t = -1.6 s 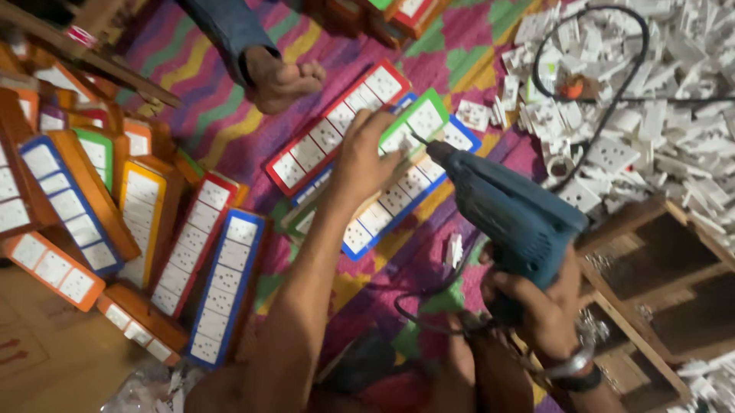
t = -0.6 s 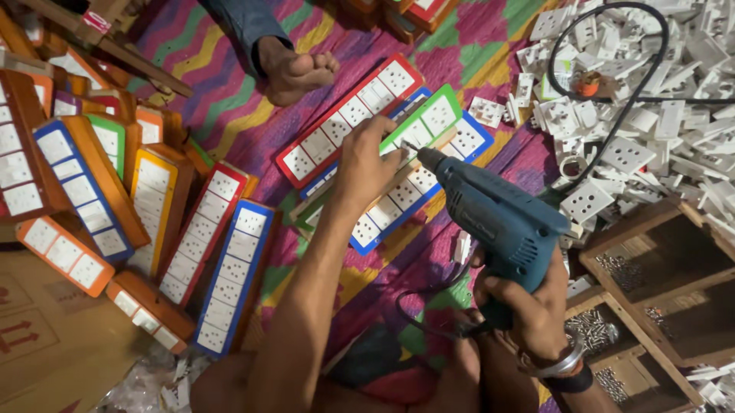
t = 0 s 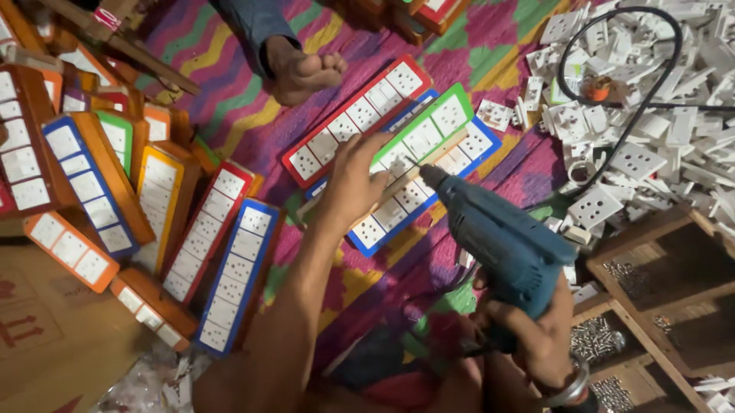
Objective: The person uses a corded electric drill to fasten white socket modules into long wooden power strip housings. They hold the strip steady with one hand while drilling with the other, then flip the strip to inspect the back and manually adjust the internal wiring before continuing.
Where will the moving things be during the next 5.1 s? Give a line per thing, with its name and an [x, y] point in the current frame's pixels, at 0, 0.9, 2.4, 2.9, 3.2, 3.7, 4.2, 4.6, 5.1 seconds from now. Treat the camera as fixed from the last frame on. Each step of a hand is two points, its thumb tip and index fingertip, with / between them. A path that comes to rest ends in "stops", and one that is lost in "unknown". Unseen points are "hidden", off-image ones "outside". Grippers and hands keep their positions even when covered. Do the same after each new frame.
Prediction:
teal corded electric drill: [505, 241] [479, 249] [462, 244] [452, 258] [444, 254] [523, 271] [581, 286] [581, 269] [550, 210]
green socket faceplate: [393, 157] [388, 154] [389, 155] [394, 157] [393, 153] [393, 152] [407, 118] [355, 149] [378, 153]
left hand: [386, 169]/[387, 130] [382, 179]/[381, 139] [367, 179]/[363, 155] [358, 192]/[354, 165] [351, 193]/[349, 167] [403, 146]/[393, 107] [439, 60]/[453, 18] [289, 187]/[264, 170] [365, 163]/[351, 129]
right hand: [496, 300]/[513, 242] [479, 310]/[488, 251] [459, 301]/[471, 245] [453, 316]/[468, 261] [448, 312]/[459, 256] [509, 333]/[519, 284] [567, 346]/[565, 296] [571, 335]/[556, 293] [540, 272]/[544, 220]

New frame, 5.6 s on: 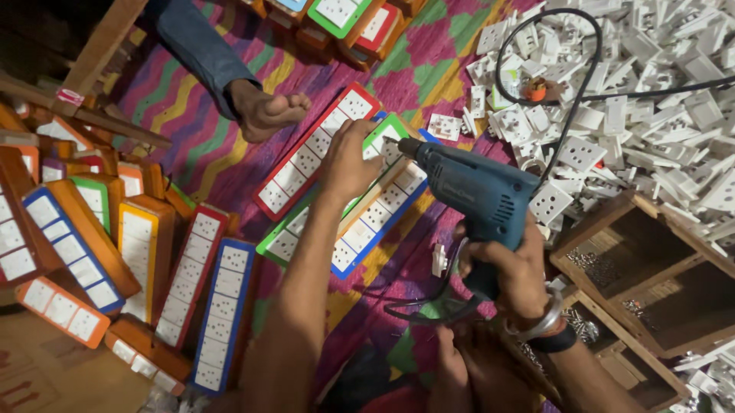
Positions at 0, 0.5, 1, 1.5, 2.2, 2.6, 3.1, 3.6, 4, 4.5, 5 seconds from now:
teal corded electric drill: [479, 193] [482, 194] [473, 220] [473, 210] [466, 227] [466, 226] [457, 246] [449, 240] [441, 259] [430, 258] [421, 274]
green socket faceplate: [336, 190] [339, 192] [344, 190] [343, 190] [344, 192] [346, 193] [351, 190] [347, 188] [353, 191] stops
left hand: [381, 159]/[375, 128] [385, 161]/[378, 129] [377, 169]/[371, 146] [373, 167]/[370, 146] [363, 175]/[361, 157] [361, 175]/[361, 156] [350, 198]/[350, 167] [343, 193]/[345, 172] [341, 216]/[342, 176] [336, 211]/[330, 190] [324, 229]/[319, 205]
right hand: [480, 251]/[480, 197] [483, 249]/[484, 199] [475, 278]/[477, 228] [474, 269]/[474, 221] [470, 286]/[467, 240] [467, 282]/[466, 235] [460, 306]/[453, 258] [452, 299]/[450, 249] [449, 320]/[444, 264] [441, 318]/[434, 269] [432, 338]/[432, 288]

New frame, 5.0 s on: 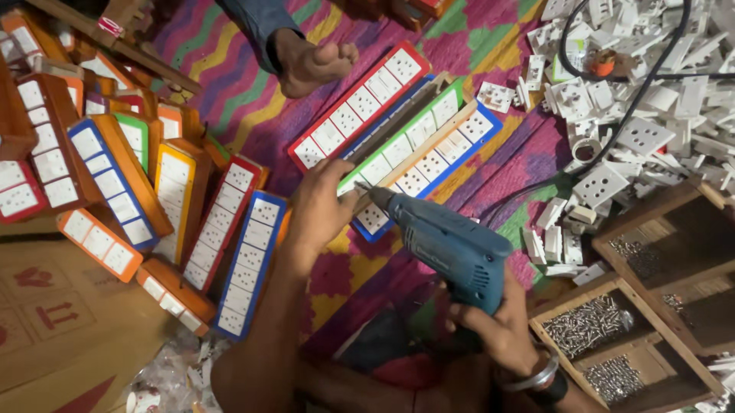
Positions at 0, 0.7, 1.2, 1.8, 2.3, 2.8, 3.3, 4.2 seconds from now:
teal corded electric drill: [454, 245] [454, 241] [445, 253] [441, 249] [434, 260] [427, 258] [421, 264] [596, 263]
left hand: [355, 190]/[352, 164] [360, 184]/[355, 160] [348, 192]/[341, 172] [349, 203]/[341, 168] [334, 203]/[329, 184] [335, 202]/[329, 185] [334, 202]/[327, 186] [330, 197]/[320, 183]
right hand: [460, 311]/[464, 261] [456, 298]/[461, 251] [448, 311]/[456, 264] [446, 310]/[454, 263] [445, 319]/[447, 270] [438, 318]/[445, 269] [437, 318]/[446, 250] [582, 305]/[569, 272]

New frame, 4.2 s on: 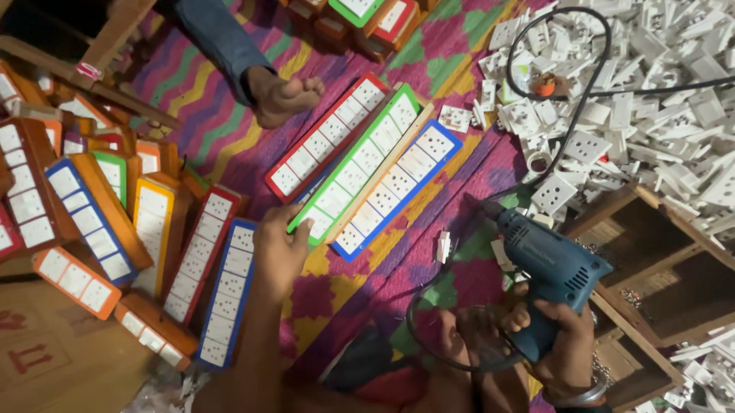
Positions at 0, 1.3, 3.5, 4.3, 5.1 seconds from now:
teal corded electric drill: [554, 266] [541, 270] [515, 278] [539, 270] [543, 253]
blue socket faceplate: [396, 189] [396, 189] [396, 189] [396, 189] [400, 204]
left hand: [308, 219]/[300, 207] [287, 218]/[292, 210] [399, 129]/[389, 102] [334, 178]/[296, 146] [415, 222]/[385, 188]
right hand: [545, 306]/[532, 277] [537, 305]/[524, 289] [530, 303]/[532, 286] [531, 312]/[537, 287] [530, 299]/[545, 262]

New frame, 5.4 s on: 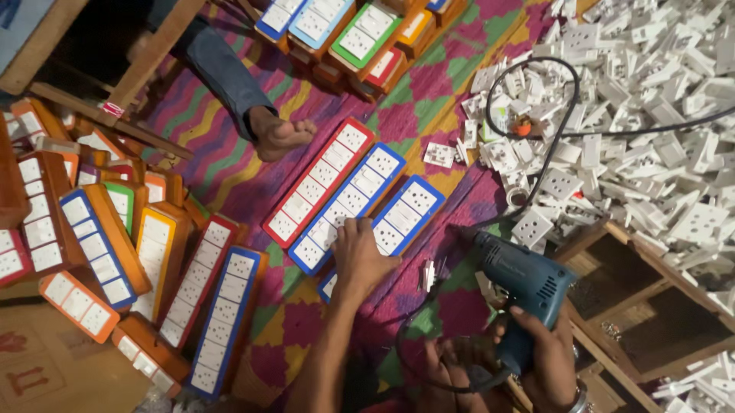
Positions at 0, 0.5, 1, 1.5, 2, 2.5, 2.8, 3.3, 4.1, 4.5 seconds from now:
teal corded electric drill: [524, 279] [527, 272] [532, 280] [502, 264] [499, 265] [500, 285] [490, 280] [484, 291] [468, 284] [460, 298]
blue socket faceplate: [382, 241] [380, 215] [375, 234] [377, 238] stops
left hand: [400, 261]/[369, 224] [396, 231]/[366, 194] [395, 229]/[376, 209] [410, 213]/[409, 187] [408, 213]/[409, 187] [401, 224]/[402, 195] [398, 221]/[397, 204] [391, 233]/[390, 210] [383, 238]/[384, 208] [378, 241]/[374, 224]
right hand: [517, 313]/[522, 292] [523, 302]/[528, 282] [514, 336]/[539, 299] [489, 314]/[508, 278] [486, 313]/[508, 276] [484, 330]/[507, 289] [477, 327]/[493, 288] [472, 339]/[492, 296] [459, 333]/[481, 294] [455, 343]/[471, 306]

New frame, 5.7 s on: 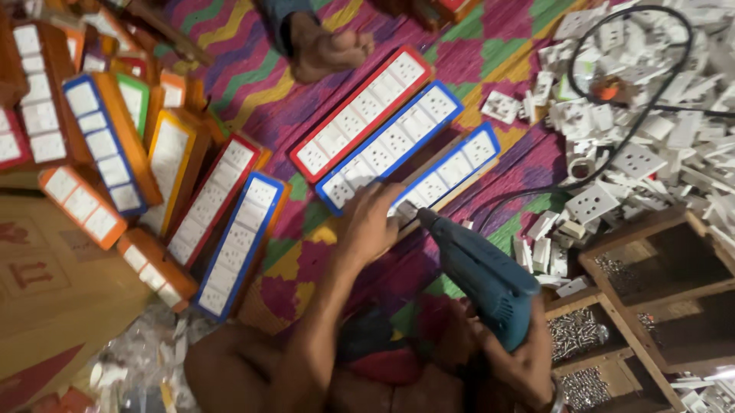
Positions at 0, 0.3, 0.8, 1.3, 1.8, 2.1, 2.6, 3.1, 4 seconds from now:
teal corded electric drill: [488, 279] [479, 286] [465, 283] [460, 285] [461, 284] [462, 284] [454, 281] [452, 281] [448, 288]
left hand: [396, 214]/[398, 188] [389, 222]/[386, 200] [383, 224]/[385, 200] [376, 229]/[374, 209] [372, 228]/[372, 208] [374, 227]/[371, 208] [374, 229]/[370, 209] [370, 235]/[371, 207] [365, 234]/[359, 219]
right hand: [477, 325]/[501, 284] [473, 331]/[495, 289] [466, 332]/[488, 284] [460, 333]/[487, 278] [460, 331]/[477, 288] [459, 332]/[475, 291] [456, 327]/[479, 278] [454, 329]/[473, 279] [453, 336]/[471, 281]

